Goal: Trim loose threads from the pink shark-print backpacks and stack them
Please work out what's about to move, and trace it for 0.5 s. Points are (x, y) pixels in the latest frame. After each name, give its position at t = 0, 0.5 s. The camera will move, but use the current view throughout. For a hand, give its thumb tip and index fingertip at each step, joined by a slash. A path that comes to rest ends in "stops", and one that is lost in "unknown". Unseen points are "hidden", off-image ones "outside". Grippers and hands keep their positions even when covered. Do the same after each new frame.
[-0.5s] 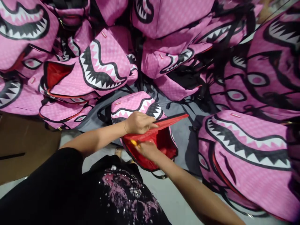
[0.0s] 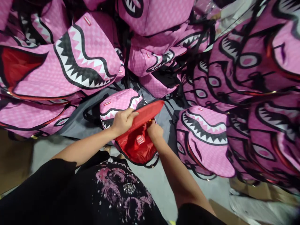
yellow air blow gun: (140, 140) (151, 135)
pink shark-print backpack: (129, 125) (134, 119)
left hand: (163, 111)/(157, 118) (171, 113)/(164, 118)
right hand: (174, 124)/(176, 125) (180, 140)/(172, 145)

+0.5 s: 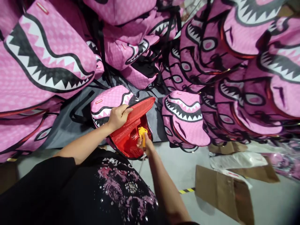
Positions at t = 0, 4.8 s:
yellow air blow gun: (142, 134) (165, 159)
pink shark-print backpack: (121, 122) (221, 118)
pink shark-print backpack: (42, 63) (130, 147)
left hand: (156, 109)/(152, 115) (147, 113)/(137, 103)
right hand: (170, 132)/(164, 138) (182, 151)/(176, 149)

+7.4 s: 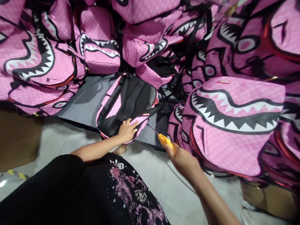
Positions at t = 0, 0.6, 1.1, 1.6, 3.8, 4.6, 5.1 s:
yellow air blow gun: (165, 142) (134, 139) (138, 143) (144, 149) (126, 139) (131, 142) (133, 141)
pink shark-print backpack: (127, 108) (127, 103) (130, 106) (139, 107) (122, 92) (115, 102) (121, 114)
left hand: (161, 128)/(163, 121) (151, 123)/(151, 115) (129, 108)/(135, 112) (129, 108)/(141, 111) (137, 145)/(141, 143) (145, 105)/(144, 106) (151, 120)/(151, 118)
right hand: (188, 144)/(191, 148) (155, 145)/(161, 148) (158, 147)/(163, 147) (162, 148)/(167, 149) (143, 157)/(145, 155) (153, 154)/(148, 155) unknown

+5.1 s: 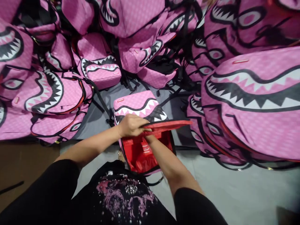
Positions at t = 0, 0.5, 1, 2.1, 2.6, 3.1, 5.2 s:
yellow air blow gun: (158, 156) (159, 154) (159, 153) (151, 136) (160, 132) (171, 127) hidden
pink shark-print backpack: (143, 131) (139, 123) (139, 125) (147, 117) (149, 112) (150, 115) outside
left hand: (176, 130)/(175, 128) (175, 126)/(170, 125) (173, 115)/(169, 117) (191, 112)/(186, 108) (175, 143)/(174, 139) (170, 143)/(172, 143) (216, 101)/(210, 92)

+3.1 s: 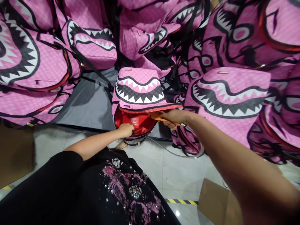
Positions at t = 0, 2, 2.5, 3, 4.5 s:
yellow air blow gun: (160, 117) hidden hidden (179, 134) (131, 130)
pink shark-print backpack: (140, 103) (269, 105) stops
pink shark-print backpack: (155, 63) (155, 63) (160, 58) (136, 96) (127, 119)
left hand: (156, 133)/(158, 133) (203, 99)/(200, 89) (187, 73)/(187, 69) (132, 101)/(137, 98) (121, 111)/(123, 110)

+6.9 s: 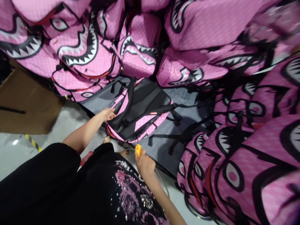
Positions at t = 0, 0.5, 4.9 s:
yellow air blow gun: (138, 151) (140, 139) (150, 141)
pink shark-print backpack: (140, 111) (140, 108) (153, 105)
left hand: (142, 109)/(140, 111) (144, 106)/(141, 113) (186, 110)/(180, 112)
right hand: (161, 153)/(167, 155) (161, 144)/(166, 145) (172, 154)/(163, 159)

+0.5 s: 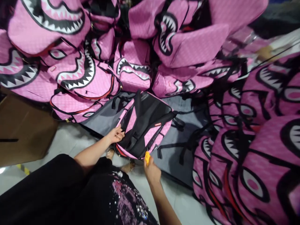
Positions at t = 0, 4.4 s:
yellow air blow gun: (147, 157) (160, 160)
pink shark-print backpack: (144, 125) (159, 123)
left hand: (148, 123)/(146, 131) (194, 126)/(188, 126)
right hand: (171, 160)/(175, 160) (187, 171)/(178, 179)

